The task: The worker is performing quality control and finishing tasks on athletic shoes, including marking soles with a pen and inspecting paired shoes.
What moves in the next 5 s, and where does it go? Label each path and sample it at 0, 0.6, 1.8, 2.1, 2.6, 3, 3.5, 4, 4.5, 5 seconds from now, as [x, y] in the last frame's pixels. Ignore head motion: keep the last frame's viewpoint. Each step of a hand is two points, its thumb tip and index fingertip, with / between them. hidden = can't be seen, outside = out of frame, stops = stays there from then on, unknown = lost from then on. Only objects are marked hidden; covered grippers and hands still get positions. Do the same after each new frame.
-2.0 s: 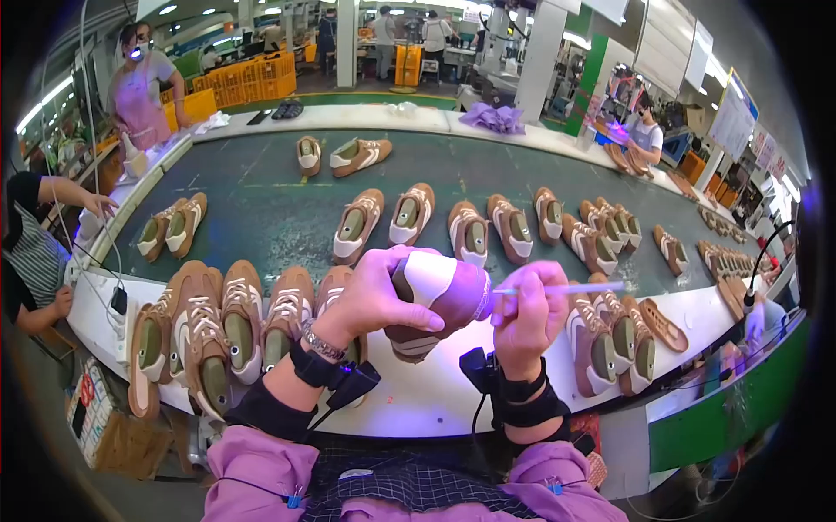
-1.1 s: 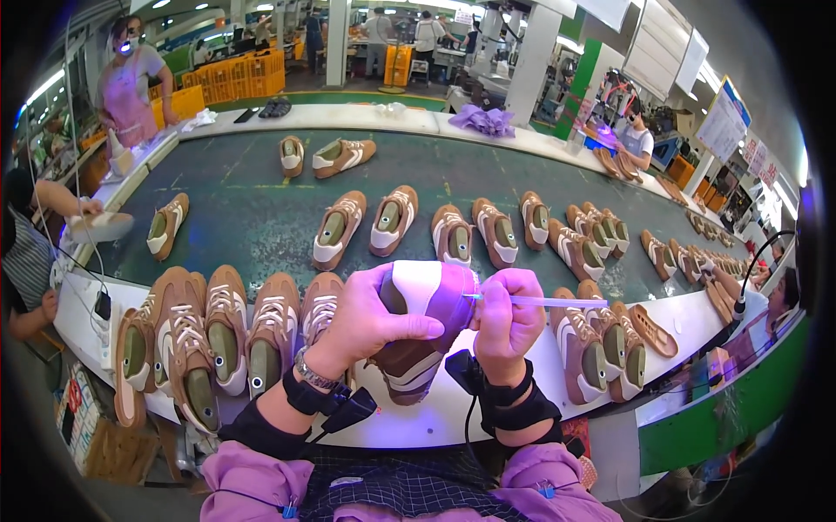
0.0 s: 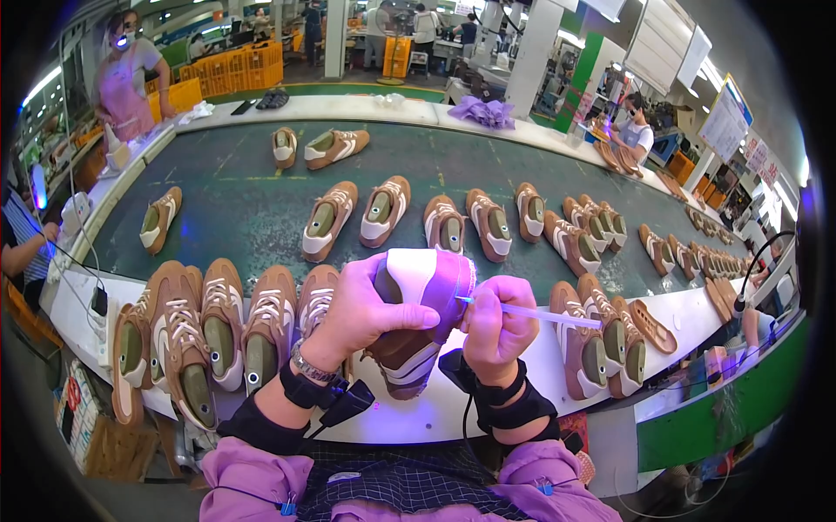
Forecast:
brown and white sneaker: hidden [420, 313] [467, 356] [497, 324] [518, 324] [525, 315] [518, 311] [523, 310] [531, 318] [508, 336]
brown and white sneaker: [317, 298] [317, 298] [339, 335] [428, 343] [434, 346] [362, 302] [366, 300] [373, 299] [372, 308] [329, 259]
right hand: [477, 293]/[476, 295] [475, 303]/[474, 303] [490, 374]/[457, 364] [509, 350]/[484, 324] [540, 325]/[514, 308] [547, 322]/[527, 297] [531, 319]/[512, 297] [534, 318]/[514, 298] [529, 327]/[518, 305] [537, 331]/[490, 324]

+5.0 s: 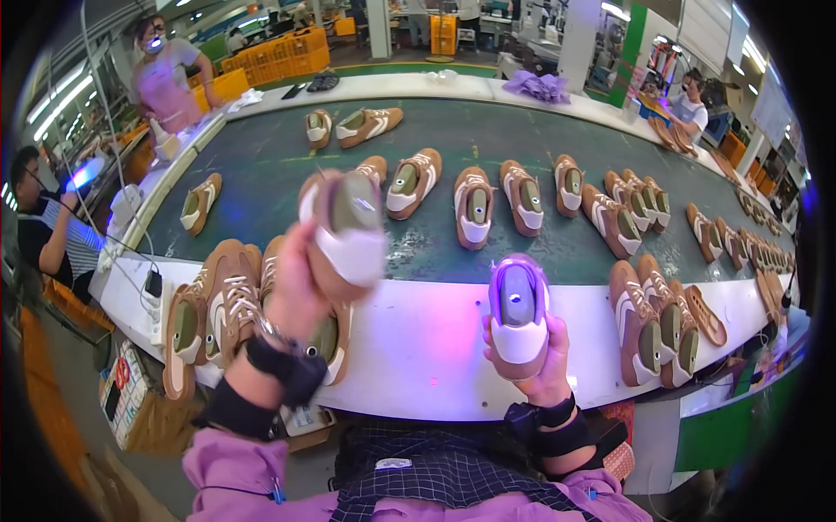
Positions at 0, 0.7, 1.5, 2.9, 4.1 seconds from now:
brown and white sneaker: [519, 313] [474, 149] [404, 111] stops
brown and white sneaker: [342, 232] [268, 205] [284, 197] stops
brown and white sneaker: [370, 171] [370, 171] [369, 169] [564, 313] [456, 230]
brown and white sneaker: [413, 183] [413, 183] [407, 186] [569, 316] [558, 251]
left hand: [313, 216]/[353, 208] [327, 177]/[325, 181] [368, 193]/[369, 195] [504, 324]/[496, 263] [432, 239]/[444, 234]
right hand: [554, 311]/[508, 299] [507, 136]/[472, 133] [419, 185]/[417, 187] [589, 332]/[569, 278] [571, 253]/[552, 242]

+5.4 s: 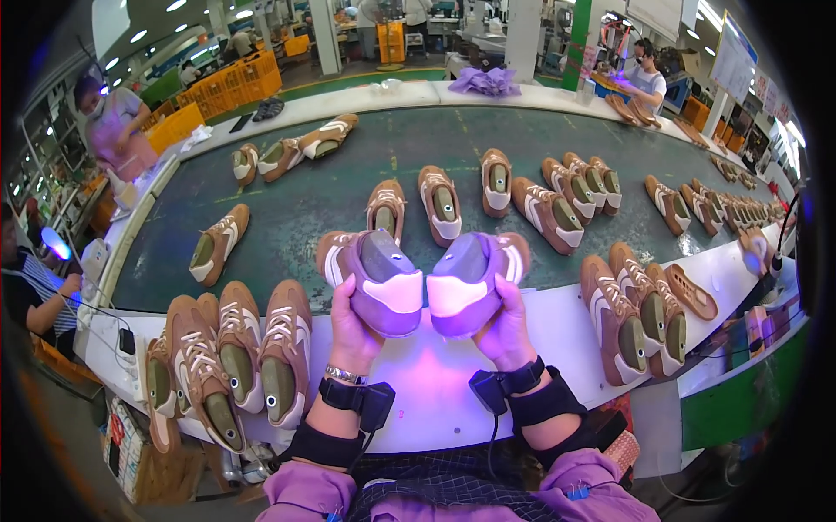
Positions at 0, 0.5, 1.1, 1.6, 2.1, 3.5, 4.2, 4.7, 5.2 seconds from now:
brown and white sneaker: [371, 279] [270, 232] stops
brown and white sneaker: [475, 279] [454, 306] [394, 147] stops
brown and white sneaker: [384, 209] [384, 209] [384, 209] [375, 218] [423, 289] [397, 258] [379, 268] [385, 269] [378, 271]
brown and white sneaker: [440, 204] [440, 204] [440, 204] [429, 202] [477, 276] [523, 252] [504, 266] [510, 266] [513, 267]
left hand: [344, 270]/[368, 255] [318, 254]/[334, 254] [335, 245]/[336, 246] [385, 230]/[369, 224] [429, 336]/[409, 301] [368, 251]/[395, 236] [365, 266]/[383, 260] stops
right hand: [501, 275]/[477, 262] [480, 298]/[444, 295] [422, 148]/[437, 156] [432, 218]/[438, 218] [479, 324]/[493, 295] [547, 243]/[513, 231] [512, 270]/[489, 264] stops

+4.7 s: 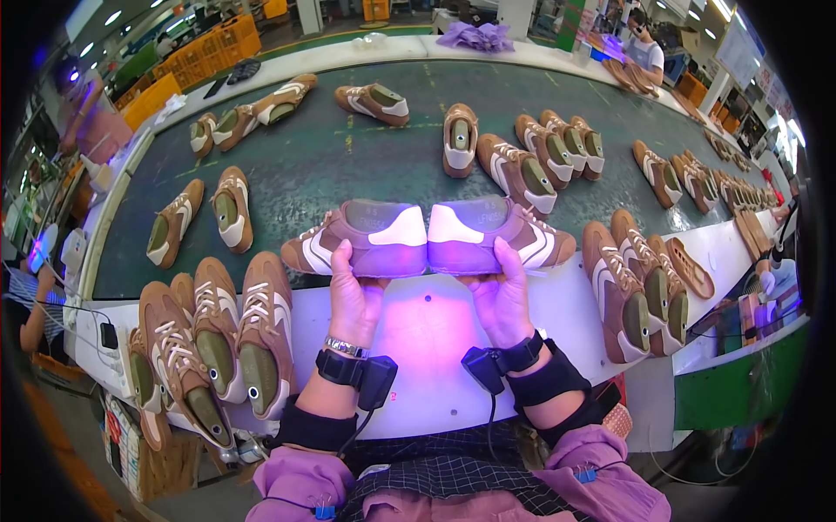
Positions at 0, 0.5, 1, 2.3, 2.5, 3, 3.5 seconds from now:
brown and white sneaker: [357, 240] [350, 243] [338, 242] [288, 214] stops
brown and white sneaker: [499, 236] [502, 236] [508, 234] [406, 108] stops
brown and white sneaker: [460, 140] [460, 140] [460, 140] [460, 140] [428, 129] [419, 171] [457, 353]
left hand: [344, 239]/[365, 230] [341, 242]/[359, 231] [335, 243]/[346, 230] [308, 244]/[331, 241] [342, 246]/[356, 246] [366, 233]/[376, 235] [432, 306]/[433, 263]
right hand: [503, 240]/[481, 234] [501, 246]/[478, 238] [497, 249]/[484, 236] [431, 102]/[445, 109] [425, 145]/[453, 140] [462, 192]/[449, 184] [488, 318]/[443, 274]

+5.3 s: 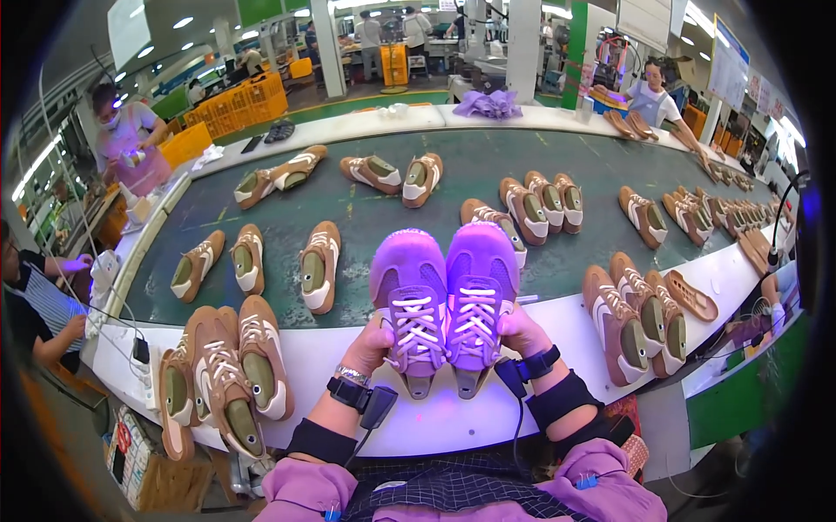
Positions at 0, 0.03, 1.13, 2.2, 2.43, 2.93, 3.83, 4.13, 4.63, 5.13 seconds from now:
white marking pen: hidden hidden [526, 300] [475, 401] [619, 414] hidden hidden hidden hidden [555, 260]
brown and white sneaker: [479, 300] [479, 300] [486, 300] [457, 348] [490, 362] [503, 356] [492, 351] [474, 355] [500, 332] [495, 331]
brown and white sneaker: [410, 307] [410, 306] [395, 357] [411, 349] stops
beige rubber cleaning pad: hidden hidden hidden [720, 347] [720, 347] [675, 312] [605, 302] [503, 297] [501, 288] [498, 279]
left hand: [395, 341]/[422, 304] [394, 339]/[421, 304] [369, 351]/[385, 343] [448, 337]/[447, 261] [461, 339]/[459, 267] [492, 342]/[475, 271] [486, 273]/[484, 256] [480, 286]/[472, 268] [523, 321]/[504, 273] [534, 328]/[507, 276]
right hand: [497, 331]/[468, 293] [496, 332]/[466, 294] [510, 313]/[467, 293] [462, 399]/[478, 353] [631, 358]/[622, 345] [667, 321]/[681, 311] [606, 288]/[597, 278] [501, 274]/[500, 275] [507, 254]/[482, 274] [519, 264]/[505, 273]

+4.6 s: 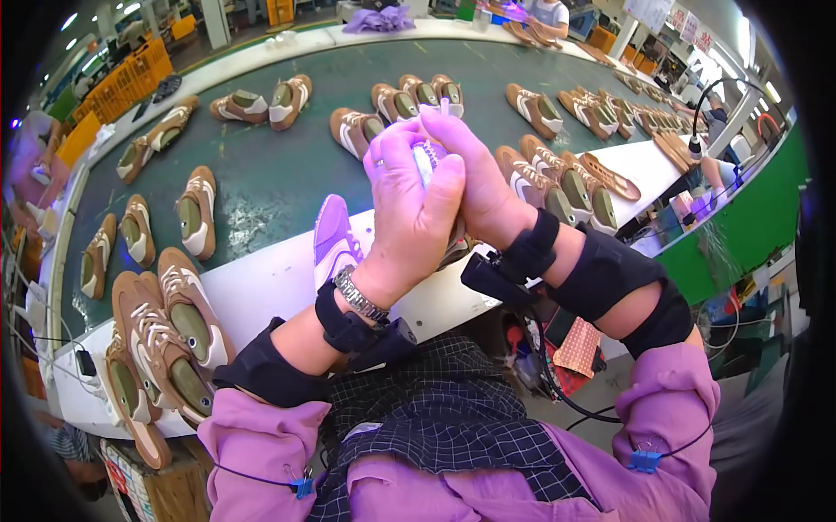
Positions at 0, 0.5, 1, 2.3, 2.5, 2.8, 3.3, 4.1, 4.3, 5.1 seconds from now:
white marking pen: hidden [474, 108] [496, 124] [522, 96] [497, 89] [545, 102] [547, 117] [482, 142] [471, 146] [393, 61]
brown and white sneaker: [435, 176] [433, 175] [465, 198] [465, 203] [465, 199] [487, 205] [481, 199] [429, 187] [391, 193] [399, 188]
beige rubber cleaning pad: [429, 121] [424, 114] [453, 121] [504, 149] [480, 96] [490, 123] [494, 120] [481, 144] hidden hidden
left hand: [454, 166]/[425, 129] [467, 173]/[428, 129] [500, 228]/[451, 138] [497, 222]/[462, 136] [503, 231]/[463, 139] [522, 244]/[487, 144] [498, 236]/[481, 144] [448, 206]/[440, 121] [377, 186]/[386, 118] [346, 100]/[385, 99]
right hand: [425, 110]/[403, 133] [439, 116]/[425, 129] [460, 135]/[436, 146] [476, 97]/[445, 117] [455, 96]/[431, 126] [501, 100]/[481, 124] [509, 111]/[467, 120] [486, 111]/[459, 112] [461, 156]/[455, 156] [380, 71]/[394, 64]

